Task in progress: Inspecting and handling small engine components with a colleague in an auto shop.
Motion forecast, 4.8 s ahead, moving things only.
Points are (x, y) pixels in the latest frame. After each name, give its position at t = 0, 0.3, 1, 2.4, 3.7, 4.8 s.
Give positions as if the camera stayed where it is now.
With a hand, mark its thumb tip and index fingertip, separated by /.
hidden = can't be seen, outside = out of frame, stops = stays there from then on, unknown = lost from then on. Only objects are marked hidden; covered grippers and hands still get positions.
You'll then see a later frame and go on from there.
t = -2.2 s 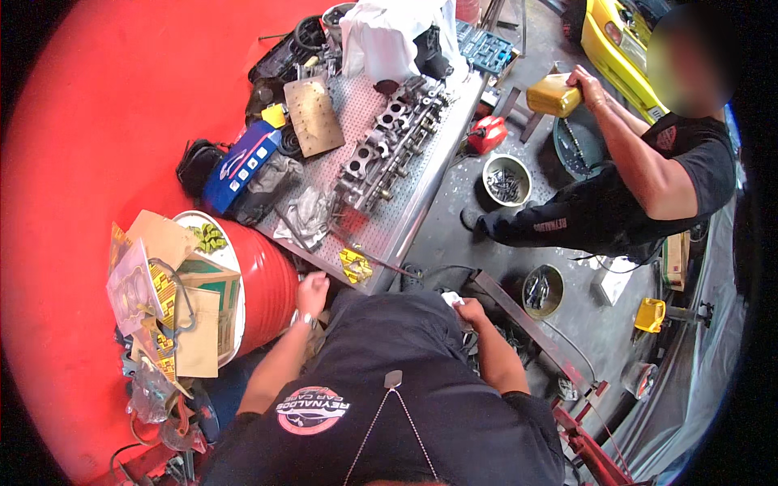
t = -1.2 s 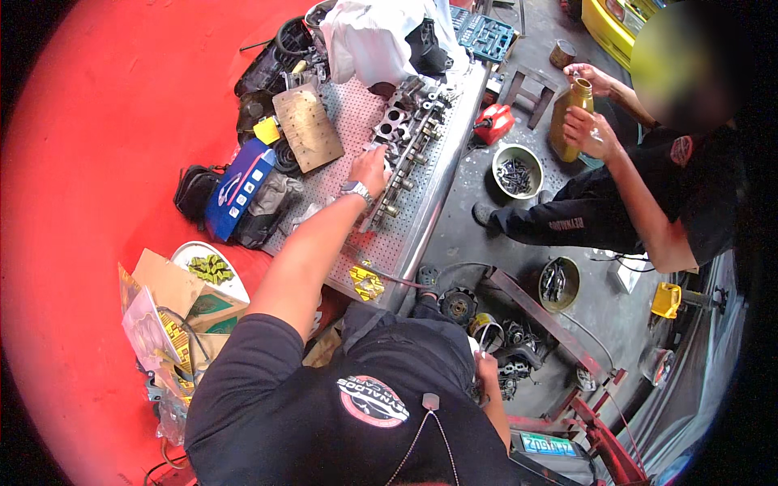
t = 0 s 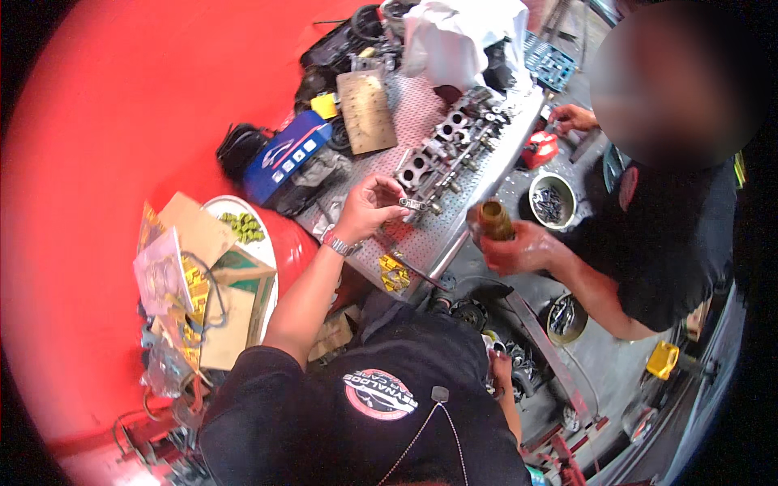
gold oil bottle: (492, 228) (492, 228) (492, 228) (492, 228) (492, 228) (400, 240)
white cloth: (492, 347) (486, 317) (482, 311) (437, 293) hidden (404, 279)
metal rocker arm: (412, 204) (372, 237) (356, 322) (367, 339) (358, 323) (351, 275)
left hand: (405, 213)/(398, 193) (368, 252)/(351, 228) (354, 334)/(330, 318) (359, 353)/(322, 326) (350, 340)/(334, 317) (346, 292)/(338, 266)
right hand: (491, 349)/(490, 358) (497, 317)/(499, 325) (481, 312)/(487, 316) (454, 287)/(449, 286) (406, 292)/(406, 270) (418, 260)/(429, 244)

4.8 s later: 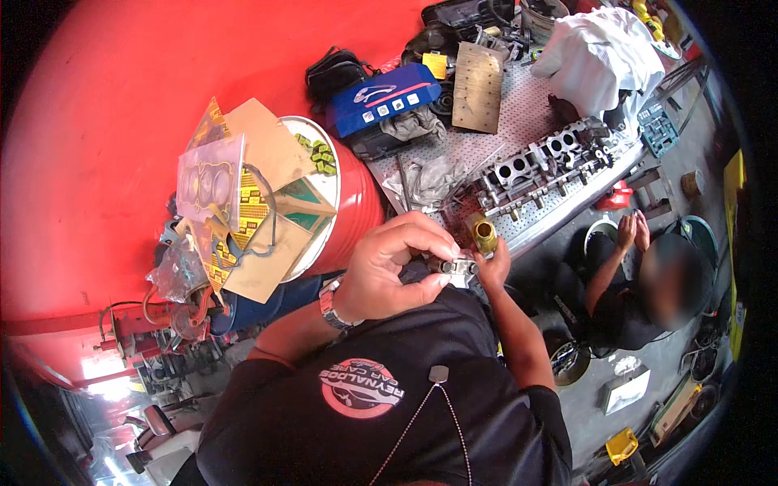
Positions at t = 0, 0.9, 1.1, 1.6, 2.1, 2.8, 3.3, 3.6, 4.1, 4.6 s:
gold oil bottle: (481, 233) (572, 310) (560, 310) (561, 314) (561, 326) (490, 246) (506, 209) (503, 203) (515, 199) (523, 200)
metal rocker arm: (456, 266) (500, 260) (491, 251) (502, 236) (519, 245) (501, 182) (509, 191) (513, 196) (509, 197) (505, 193)
left hand: (440, 280)/(449, 254) (481, 269)/(495, 246) (473, 260)/(489, 237) (486, 236)/(492, 212) (502, 252)/(520, 227) (496, 188)/(505, 181) (504, 191)/(514, 188) (505, 198)/(514, 195) (503, 200)/(513, 197) (504, 199)/(510, 190)
right hand: (477, 252)/(493, 242) (488, 289)/(521, 280) (483, 294)/(514, 283) (495, 298)/(532, 288) (506, 313)/(547, 313) (492, 290)/(510, 272) (489, 258)/(502, 239) (491, 257)/(499, 236) (482, 253)/(495, 229) (465, 233)/(503, 228)

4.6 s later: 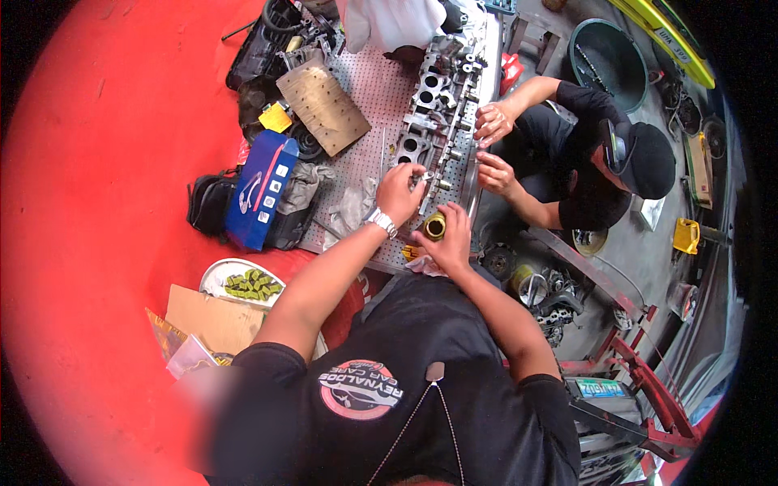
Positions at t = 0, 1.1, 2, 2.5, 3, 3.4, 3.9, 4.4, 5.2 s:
gold oil bottle: (434, 227) (436, 219) (536, 273) (586, 295) (605, 302) (610, 302) (609, 304) (611, 304) hidden
metal rocker arm: (419, 180) (425, 199) (502, 241) (559, 269) (576, 275) (580, 275) (581, 277) stops
left hand: (423, 185)/(422, 173) (420, 194)/(421, 181) (497, 241)/(502, 225) (551, 269)/(556, 255) (567, 273)/(572, 261) (569, 273)/(575, 261) stops
right hand: (417, 239)/(443, 207) (428, 233)/(444, 203) (526, 288)/(546, 248) (580, 321)/(593, 279) (602, 325)/(611, 286) (608, 325)/(616, 284) stops

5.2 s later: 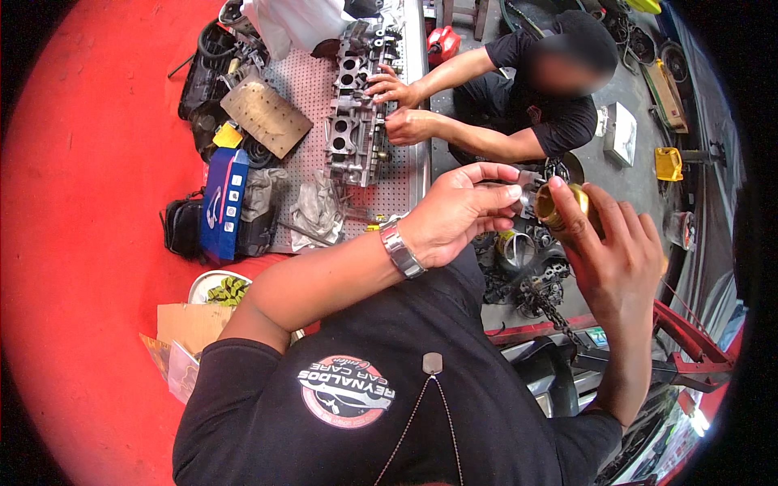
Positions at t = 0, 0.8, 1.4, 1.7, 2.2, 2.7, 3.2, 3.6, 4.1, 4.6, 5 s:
metal rocker arm: (529, 193) (536, 190) (536, 191) (536, 190) (536, 188) (534, 182) stops

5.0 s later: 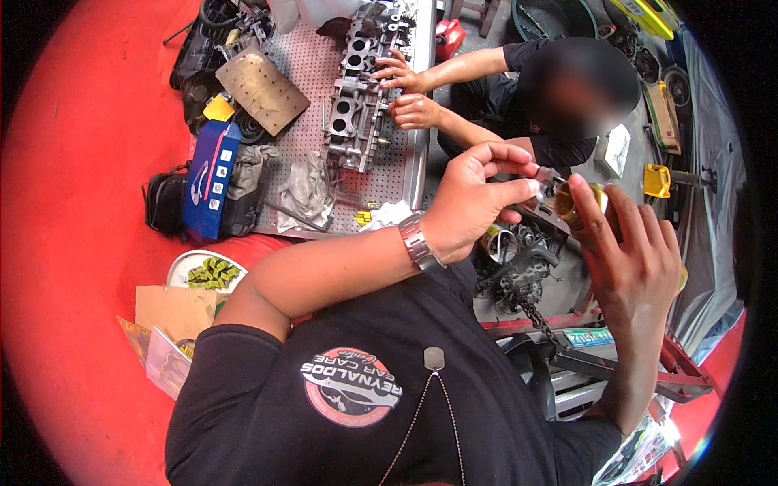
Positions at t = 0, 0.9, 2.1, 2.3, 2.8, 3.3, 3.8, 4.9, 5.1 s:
gold oil bottle: (586, 208) (586, 207) (588, 203) (588, 203) (590, 208) (591, 210) (592, 211) (578, 257) (581, 266)
metal rocker arm: (546, 185) (550, 184) (553, 186) (553, 185) (554, 188) (556, 189) (557, 190) (534, 211) (518, 213)
left hand: (533, 187)/(526, 163) (536, 186)/(528, 162) (537, 183)/(532, 166) (537, 183)/(531, 167) (538, 188)/(533, 171) (540, 189)/(535, 172) (541, 190)/(537, 175) (531, 207)/(527, 196) (523, 214)/(518, 205)
right hand: (603, 234)/(582, 177) (604, 235)/(584, 175) (603, 232)/(584, 170) (602, 232)/(584, 170) (604, 235)/(585, 174) (606, 238)/(587, 176) (607, 239)/(590, 178) (567, 266)/(612, 225) (573, 272)/(625, 246)

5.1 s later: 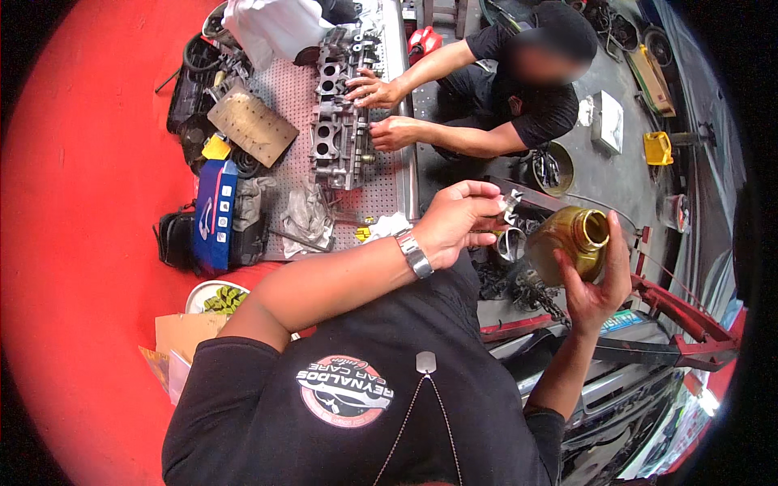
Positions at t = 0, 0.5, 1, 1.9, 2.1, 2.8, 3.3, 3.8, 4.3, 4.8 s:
gold oil bottle: (569, 244) (578, 251) (580, 237) (581, 215) (577, 214) (564, 210) (536, 226) (520, 231) stops
metal rocker arm: (509, 205) (464, 199) (431, 194) (447, 178) (448, 167) (432, 141) stops
left hand: (501, 202)/(497, 195) (469, 197)/(465, 188) (444, 192)/(443, 187) (453, 179)/(458, 170) (453, 175)/(458, 169) (412, 193)/(416, 178) (341, 115)/(341, 96) (341, 110)/(359, 99) (347, 107)/(356, 106) (342, 111)/(353, 108)
right hand: (563, 252)/(611, 213) (571, 253)/(618, 227) unknown

